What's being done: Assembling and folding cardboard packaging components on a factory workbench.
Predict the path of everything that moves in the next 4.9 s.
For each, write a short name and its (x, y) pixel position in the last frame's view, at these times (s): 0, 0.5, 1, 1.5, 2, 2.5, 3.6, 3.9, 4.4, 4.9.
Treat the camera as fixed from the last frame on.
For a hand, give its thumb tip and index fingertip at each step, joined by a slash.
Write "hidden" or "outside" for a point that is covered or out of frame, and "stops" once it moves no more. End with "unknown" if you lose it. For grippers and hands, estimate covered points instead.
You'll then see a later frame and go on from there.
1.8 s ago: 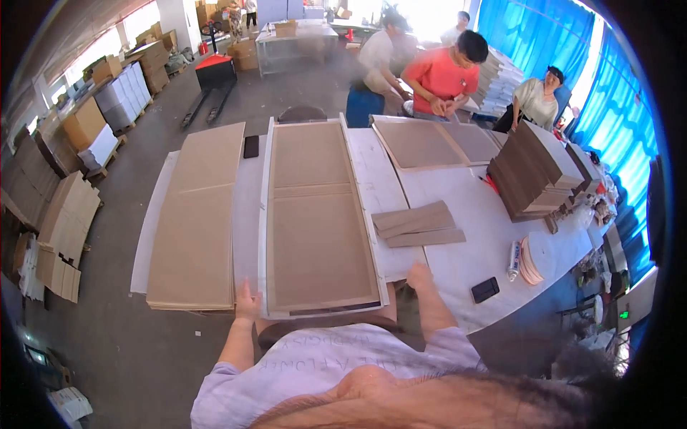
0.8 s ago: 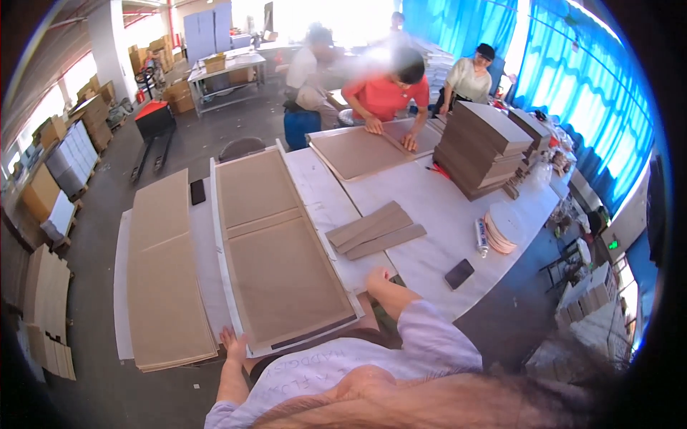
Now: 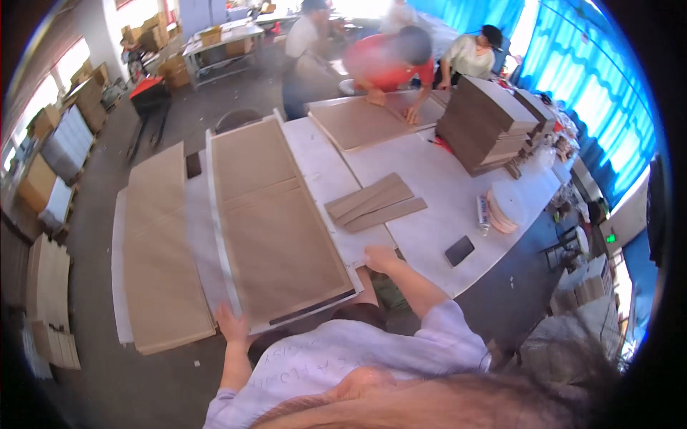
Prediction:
left hand: (246, 314)/(226, 301) (274, 323)/(263, 303) (272, 320)/(263, 303) (273, 320)/(262, 301) (271, 370)/(277, 356) (277, 364)/(283, 345) (277, 365)/(282, 346) (276, 370)/(285, 353) unknown
right hand: (368, 261)/(369, 256) (329, 300)/(318, 282) (328, 301)/(319, 283) (327, 303)/(318, 283) (344, 317)/(329, 309) (333, 312)/(316, 308) (327, 317)/(311, 315) (345, 319)/(330, 313) unknown

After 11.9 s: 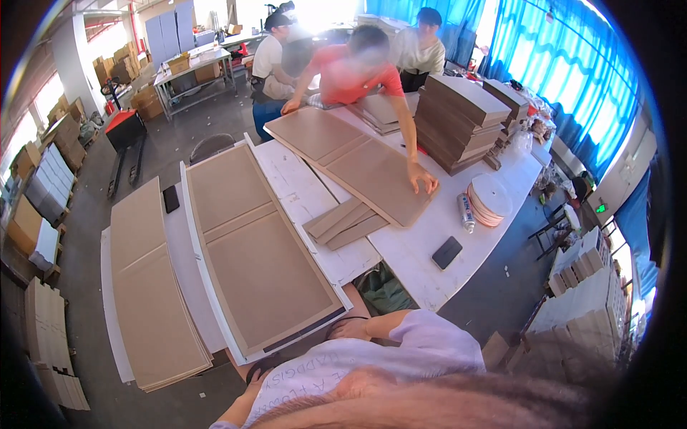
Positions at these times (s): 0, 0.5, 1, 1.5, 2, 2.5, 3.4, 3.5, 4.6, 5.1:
creased brown cardboard cover: (352, 161) (352, 161) (352, 161) (352, 161) (352, 161) (354, 160) (351, 186) stops

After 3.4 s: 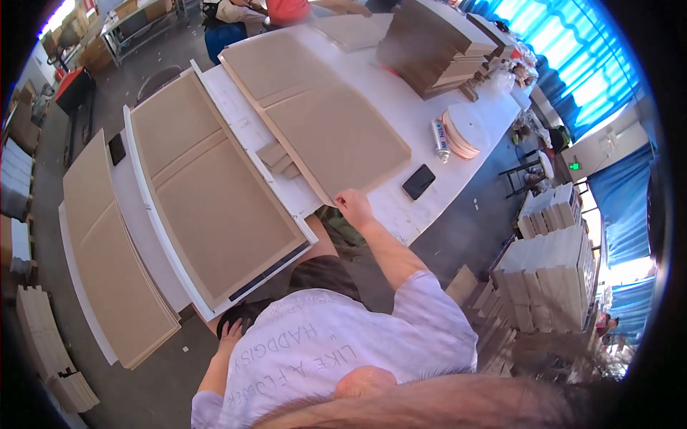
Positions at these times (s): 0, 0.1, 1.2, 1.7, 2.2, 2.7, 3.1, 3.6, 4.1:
left hand: (247, 341)/(250, 326) (247, 341)/(250, 326) (245, 338)/(246, 326) (245, 339)/(247, 328) (244, 344)/(248, 330) (247, 341)/(250, 329) (250, 345)/(251, 328) (265, 355)/(253, 325) (259, 336)/(252, 322)
right hand: (338, 203)/(338, 202) (335, 198)/(335, 198) (333, 201)/(332, 199) (334, 201)/(333, 199) (335, 201)/(334, 200) (336, 203)/(334, 202) (335, 205)/(325, 198) (289, 204)/(284, 201) (231, 259)/(229, 260)

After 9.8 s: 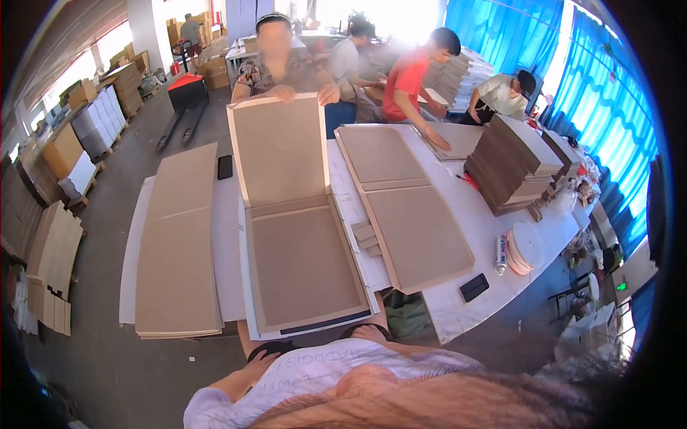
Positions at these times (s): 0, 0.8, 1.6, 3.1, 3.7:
creased brown cardboard cover: (291, 214) (291, 214) (291, 218) (206, 168) (171, 237)
creased brown cardboard cover: (462, 140) (462, 140) (462, 140) (462, 140) (404, 197)
left hand: (273, 382)/(280, 363) (273, 381)/(281, 364) (308, 330)/(311, 316) (175, 278)/(180, 274) (156, 326)/(160, 326)
right hand: (353, 345)/(349, 340) (353, 345)/(349, 340) (343, 316)/(342, 312) (387, 277)/(400, 257) (401, 289)/(404, 278)

